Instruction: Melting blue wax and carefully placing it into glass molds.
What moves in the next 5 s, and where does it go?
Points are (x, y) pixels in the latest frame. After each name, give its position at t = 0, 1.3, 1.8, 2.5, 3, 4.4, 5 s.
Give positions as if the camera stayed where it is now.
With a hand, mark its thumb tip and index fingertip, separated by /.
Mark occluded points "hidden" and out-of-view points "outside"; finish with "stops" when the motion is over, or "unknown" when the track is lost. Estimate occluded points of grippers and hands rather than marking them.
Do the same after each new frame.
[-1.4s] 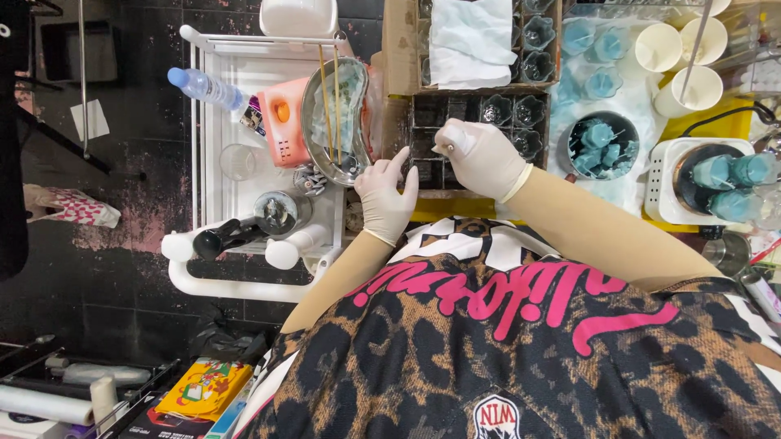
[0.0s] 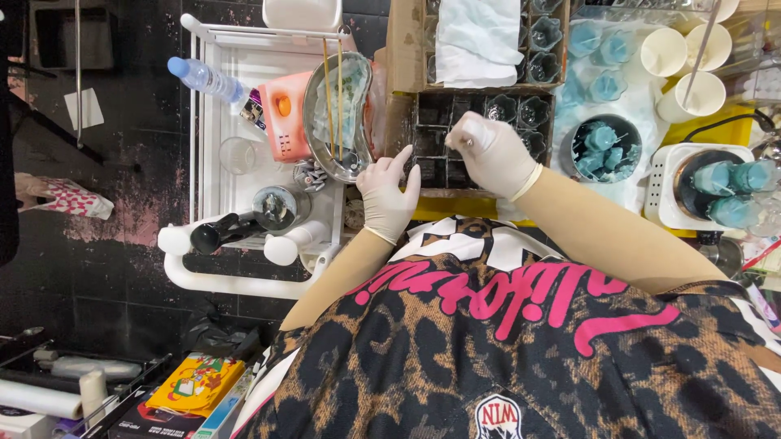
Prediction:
long thin metal spoon: (456, 144) (459, 153) (464, 147) (628, 146) (633, 229) (666, 168) (638, 201)
left hand: (418, 170)/(411, 148) (418, 171)/(412, 149) (418, 171)/(412, 149) (438, 169)/(441, 149) (551, 214)/(521, 209) (544, 214)/(515, 214) (542, 209)/(512, 209)
right hand: (460, 138)/(459, 141) (458, 142)/(463, 153) (464, 139)/(466, 151) (669, 155)/(685, 166) (653, 244)/(660, 253) (675, 164)/(684, 173) (647, 196)/(653, 207)

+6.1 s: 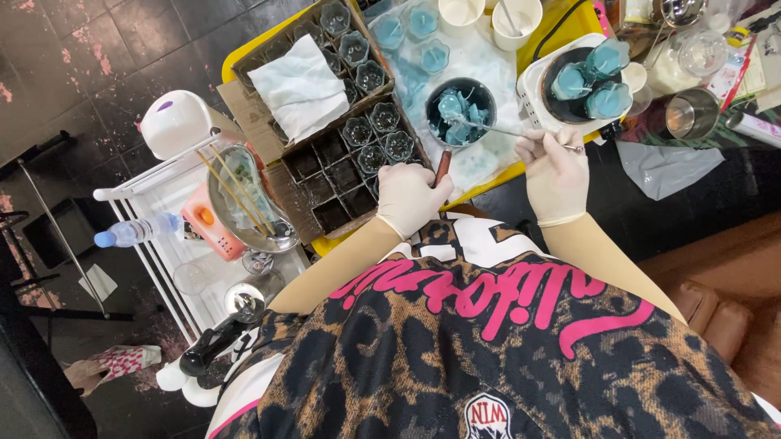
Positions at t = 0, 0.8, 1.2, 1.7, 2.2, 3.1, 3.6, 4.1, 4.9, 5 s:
long thin metal spoon: (525, 135) (534, 139) (545, 151) (558, 144) (556, 142) (543, 138) (514, 148) (545, 149) (569, 140) (572, 128)
right hand: (550, 138)/(560, 141) (568, 138)/(580, 142) (579, 148)/(594, 154) (597, 136)/(616, 142) (595, 131)/(611, 137) (562, 140)/(578, 150) (520, 145)/(537, 150) (578, 147)/(594, 154) (606, 119)/(624, 127) (596, 105)/(614, 111)

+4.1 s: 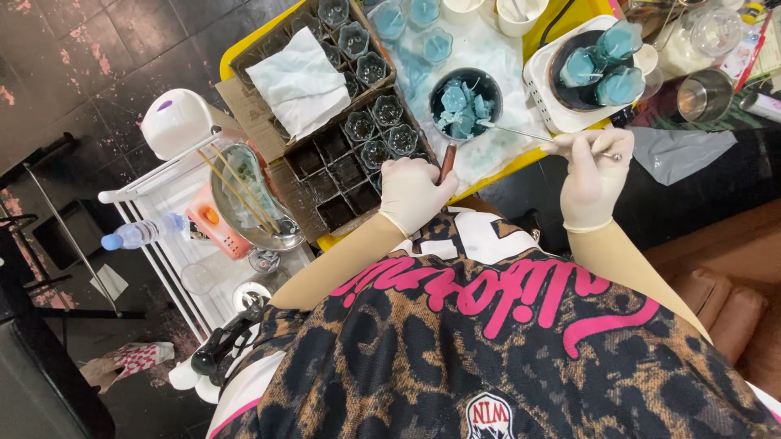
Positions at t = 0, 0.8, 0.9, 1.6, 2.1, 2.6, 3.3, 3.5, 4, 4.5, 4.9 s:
long thin metal spoon: (548, 140) (573, 131) (576, 118) (587, 108) (530, 161) (559, 142) (341, 164) (327, 170) (311, 186) (329, 167) (342, 143)
left hand: (453, 178)/(434, 192) (452, 178)/(434, 191) (452, 178)/(434, 190) (454, 177)/(434, 190) (453, 178)/(435, 191) (445, 186)/(424, 204) (335, 212)/(326, 196) (333, 211)/(327, 196) (330, 206)/(327, 200) (328, 206)/(325, 199) (323, 207)/(310, 206)
right hand: (582, 138)/(599, 144) (611, 108)/(630, 116) (600, 94)/(619, 99) (604, 98)/(623, 103) (550, 170)/(561, 169) (598, 133)/(612, 138) (347, 157)/(342, 156) (332, 163)/(328, 164) (314, 182)/(301, 184) (327, 145)/(322, 142) (346, 117)/(344, 108)

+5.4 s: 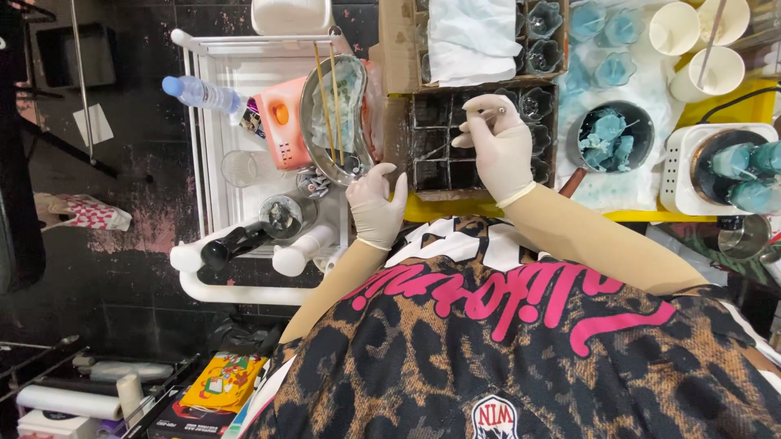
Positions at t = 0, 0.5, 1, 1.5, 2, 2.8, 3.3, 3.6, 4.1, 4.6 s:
long thin metal spoon: (456, 139) (459, 126) (458, 135) (463, 183) (459, 188) (451, 180) (455, 183) (452, 186) (449, 195) (441, 196)
left hand: (404, 177)/(392, 171) (399, 177)/(390, 170) (400, 178)/(391, 170) (419, 172)/(418, 160) (423, 160)/(420, 158) stops
right hand: (470, 114)/(468, 107) (477, 108)/(477, 103) (474, 115)/(476, 108) (474, 192)/(466, 191) (461, 186)/(456, 188) (453, 180)/(446, 178) (455, 182)/(450, 182) (457, 184)/(449, 183) (456, 192)/(445, 193) (452, 193)/(440, 193)

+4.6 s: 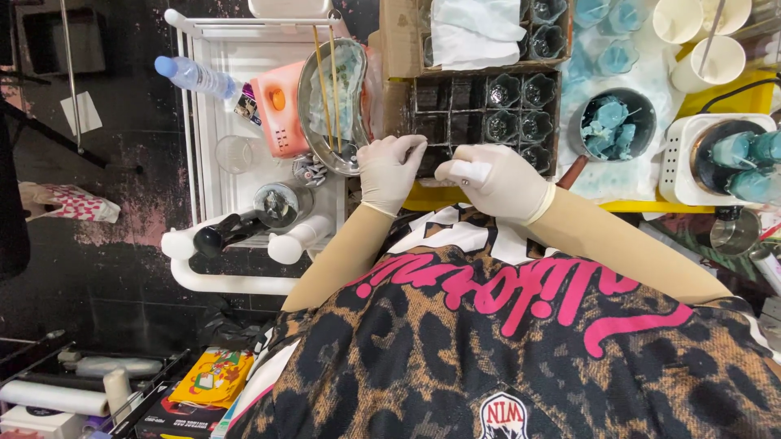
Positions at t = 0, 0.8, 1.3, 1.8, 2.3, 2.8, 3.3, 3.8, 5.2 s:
long thin metal spoon: (444, 178) (456, 167) (463, 168) (534, 134) (707, 159) (650, 176) (660, 171) (726, 143) (738, 95)
left hand: (424, 145)/(422, 143) (424, 145)/(422, 142) (423, 147)/(422, 143) (405, 142)/(404, 133) (532, 155)/(521, 155) (561, 159)/(534, 162) (556, 155)/(531, 163) (571, 161)/(542, 147) (614, 124)/(611, 120)
right hand: (455, 176)/(442, 175) (460, 168)/(451, 170) (463, 165)/(456, 168) (595, 118)/(602, 106) (780, 194)/(765, 179) (659, 191)/(653, 176) (658, 198)/(655, 191) (763, 156)/(739, 155) outside/(771, 73)

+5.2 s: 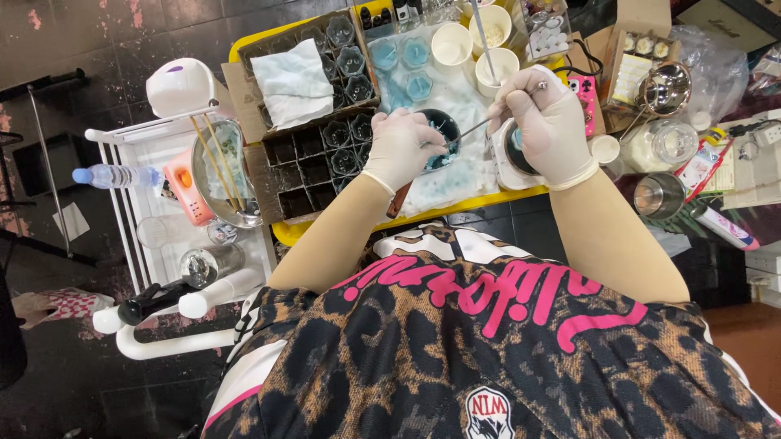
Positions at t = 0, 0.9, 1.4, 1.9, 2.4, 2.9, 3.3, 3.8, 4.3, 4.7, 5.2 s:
long thin metal spoon: (491, 119) (498, 126) (502, 128) (504, 126) (507, 125) (514, 128) (508, 137) (572, 158) (553, 136) (526, 130) (512, 137)
left hand: (442, 153)/(438, 151) (408, 140)/(393, 100) (399, 147)/(394, 90) (391, 142)/(412, 127) (387, 149)/(405, 136) (362, 138)/(393, 124) (388, 151)/(407, 153) (397, 148)/(399, 129) (468, 156)/(472, 109) (466, 159)/(479, 117) (464, 160)/(478, 122)
right hand: (510, 93)/(507, 96) (522, 112)/(515, 118) (526, 116)/(520, 120) (526, 115)/(518, 120) (530, 112)/(524, 118) (546, 118)/(534, 126) (540, 140)/(529, 142) (625, 193)/(613, 178) (591, 135)/(577, 137) (536, 128)/(525, 131) (509, 148)/(511, 146)

